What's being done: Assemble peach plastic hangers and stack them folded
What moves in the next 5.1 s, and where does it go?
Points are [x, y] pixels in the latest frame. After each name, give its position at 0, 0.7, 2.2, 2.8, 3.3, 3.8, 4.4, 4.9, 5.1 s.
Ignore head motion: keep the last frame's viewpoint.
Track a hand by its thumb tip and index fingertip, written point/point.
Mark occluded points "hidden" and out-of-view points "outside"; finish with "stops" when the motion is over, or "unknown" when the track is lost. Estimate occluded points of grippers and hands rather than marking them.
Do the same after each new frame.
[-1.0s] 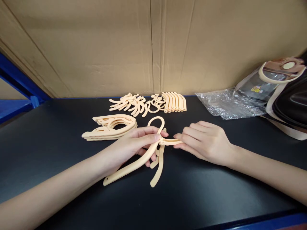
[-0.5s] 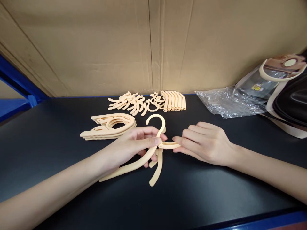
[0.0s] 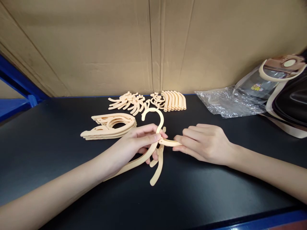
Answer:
peach folding hanger body with hook: [159, 140] [160, 140] [168, 141] [179, 138] [185, 134] [190, 132] [193, 132] stops
left hand: [164, 134]/[166, 141] [163, 136]/[172, 134] [170, 147]/[168, 157] [172, 153]/[175, 148] [171, 152]/[174, 151] [169, 149]/[174, 149] [160, 135]/[161, 135] [163, 144]/[160, 140] [162, 145]/[159, 141]
right hand: [175, 149]/[180, 142] [175, 149]/[180, 144] [175, 153]/[165, 137] [177, 134]/[180, 135] [186, 128]/[181, 131] [197, 123]/[189, 127] [199, 121]/[191, 127] [177, 150]/[176, 144] [177, 154]/[177, 149]

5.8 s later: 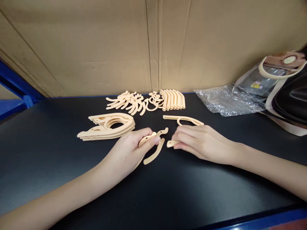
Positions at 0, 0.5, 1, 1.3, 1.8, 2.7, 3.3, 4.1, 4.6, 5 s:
peach hanger end extension piece: [143, 142] [148, 142] [154, 142] [156, 143] [155, 145] [156, 150] [158, 152] [159, 154] [160, 155] [161, 159]
left hand: [161, 137]/[152, 149] [157, 138]/[146, 150] [161, 142]/[155, 150] [160, 143]/[152, 156] [160, 144]/[151, 156] [171, 155]/[159, 151] [168, 155]/[157, 153] [167, 155]/[156, 153] [166, 156]/[152, 157] [165, 157]/[152, 160]
right hand: [175, 146]/[175, 144] [175, 149]/[176, 145] [180, 145]/[175, 144] [180, 147]/[177, 146] [177, 147]/[173, 144] [176, 152]/[172, 142] [175, 152]/[175, 147] [175, 154]/[177, 148] [177, 155]/[177, 150] [178, 158]/[176, 152]

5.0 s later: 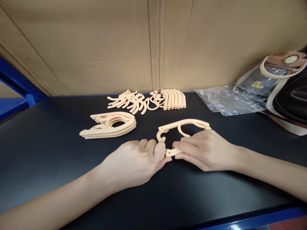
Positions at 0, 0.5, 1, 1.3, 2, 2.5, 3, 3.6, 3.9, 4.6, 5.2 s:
peach folding hanger body with hook: [193, 134] [192, 136] [191, 134] [190, 133] [187, 137] [185, 140] [184, 141] [184, 141] [185, 141] [190, 141] [193, 141]
peach hanger end extension piece: [162, 157] [162, 159] [161, 159] [162, 158] [155, 143] [172, 154] [174, 158] [177, 161] [178, 162] [179, 156] [180, 153]
peach hanger end extension piece: [162, 141] [162, 141] [162, 141] [162, 141] [162, 141] [162, 141] [162, 141] [162, 141] [162, 141] [158, 141] [154, 143]
left hand: [166, 155]/[153, 158] [167, 156]/[154, 160] [171, 160]/[154, 160] [167, 158]/[155, 159] [163, 164]/[165, 162] [168, 182]/[170, 179] [181, 213]/[171, 179] [177, 193]/[183, 173] [181, 198]/[181, 166] [181, 182]/[167, 153] [177, 172]/[163, 153]
right hand: [179, 156]/[177, 150] [178, 156]/[175, 152] [177, 156]/[177, 152] [176, 155]/[176, 152] [184, 162]/[176, 144] [180, 132]/[175, 135] [179, 135]/[176, 139] [179, 135]/[178, 137] [179, 137]/[178, 138] [181, 129]/[181, 131] [185, 127]/[184, 127]

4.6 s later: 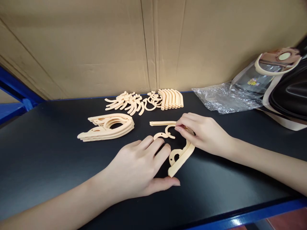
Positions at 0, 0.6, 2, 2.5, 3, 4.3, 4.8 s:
peach folding hanger body with hook: [187, 141] [191, 140] [190, 135] [185, 137] [167, 138] [147, 146] [144, 144]
peach hanger end extension piece: [177, 155] [178, 153] [163, 133] [159, 129] [159, 118] [158, 124] [153, 123]
peach hanger end extension piece: [156, 142] [152, 144] [139, 185] [144, 185] [144, 185] [144, 185] [171, 178]
left hand: [179, 181]/[165, 153] [175, 172]/[161, 153] [164, 151]/[171, 156] [159, 141]/[161, 140] [163, 147]/[168, 131] [158, 141]/[157, 135] [149, 139]/[159, 135]
right hand: [178, 129]/[179, 131] [183, 127]/[182, 127] [183, 123]/[181, 120] [175, 132]/[173, 130] [187, 102]/[185, 99] [172, 168]/[167, 159] [178, 150]/[180, 153]

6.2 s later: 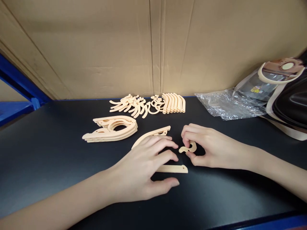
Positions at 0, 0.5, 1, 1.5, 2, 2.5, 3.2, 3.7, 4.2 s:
peach folding hanger body with hook: [149, 152] [147, 148] [145, 147] stops
peach hanger end extension piece: [194, 145] [192, 144] [190, 148] [190, 152] stops
left hand: [175, 178]/[178, 164] [166, 165]/[169, 167] [170, 160]/[173, 158] [171, 159]/[179, 150] [172, 159]/[178, 150] [170, 159]/[178, 150] [170, 158]/[178, 150] [170, 157]/[178, 149] [169, 155]/[179, 148]
right hand: [190, 154]/[191, 152] [184, 148]/[192, 149] [182, 151]/[188, 157] [183, 156]/[190, 158] [182, 155]/[189, 158] [180, 162]/[190, 159] [179, 160]/[192, 160] [179, 159]/[192, 161] [179, 157]/[191, 160]

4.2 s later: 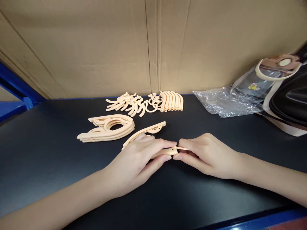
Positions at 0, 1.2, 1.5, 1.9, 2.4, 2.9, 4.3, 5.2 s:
peach hanger end extension piece: [154, 129] [151, 126] [149, 124] [148, 124] [149, 125] [151, 126] [160, 131] [158, 130]
peach hanger end extension piece: [188, 149] [189, 149] [189, 149] [188, 149] [188, 153] [186, 157] stops
left hand: [166, 154]/[175, 147] [166, 157]/[176, 146] [167, 158]/[176, 146] [167, 157]/[176, 145] [167, 158]/[176, 153] [169, 160]/[175, 158] [168, 157]/[173, 155] [166, 157]/[170, 158]

